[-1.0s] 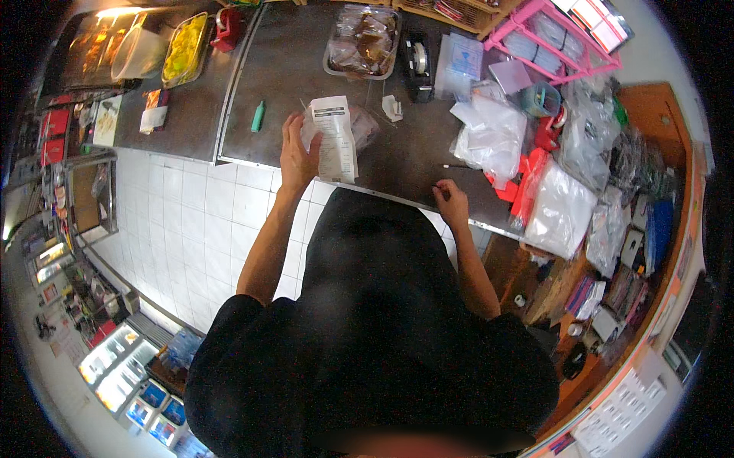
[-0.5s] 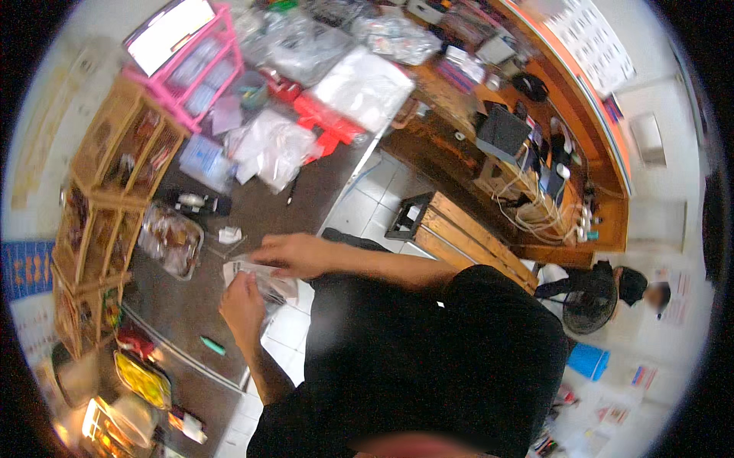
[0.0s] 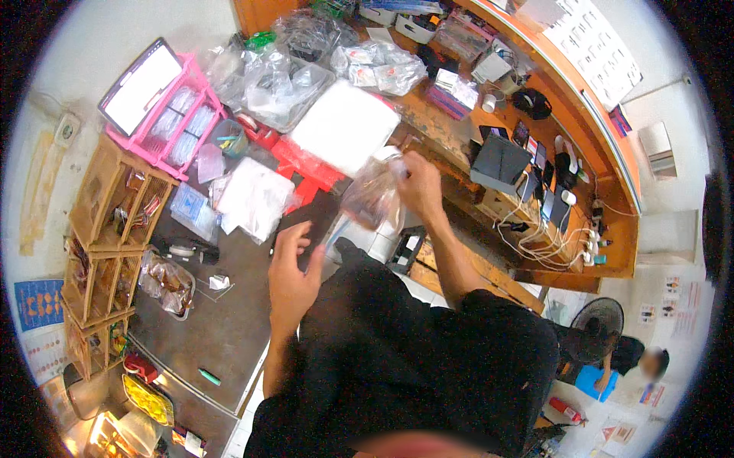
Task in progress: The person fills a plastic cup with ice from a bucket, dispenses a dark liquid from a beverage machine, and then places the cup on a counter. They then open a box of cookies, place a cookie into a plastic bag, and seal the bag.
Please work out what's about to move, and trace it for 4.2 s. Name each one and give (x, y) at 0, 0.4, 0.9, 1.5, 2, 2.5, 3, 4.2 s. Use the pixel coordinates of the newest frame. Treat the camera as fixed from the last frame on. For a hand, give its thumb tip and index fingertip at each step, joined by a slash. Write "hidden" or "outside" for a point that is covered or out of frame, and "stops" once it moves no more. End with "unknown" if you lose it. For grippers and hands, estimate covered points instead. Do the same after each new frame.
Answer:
clear plastic food bag with paper receipt: (375, 195) (436, 109) (433, 86) stops
left hand: (319, 249)/(306, 226) (269, 257)/(246, 243) (284, 296)/(265, 303) (294, 297)/(267, 317) (299, 299)/(268, 318) stops
right hand: (394, 172)/(396, 166) (457, 102)/(462, 104) (356, 95)/(364, 75) (217, 168)/(207, 160) (156, 113)/(155, 92) (156, 113)/(153, 96) (157, 117)/(155, 99) (160, 118)/(157, 99)

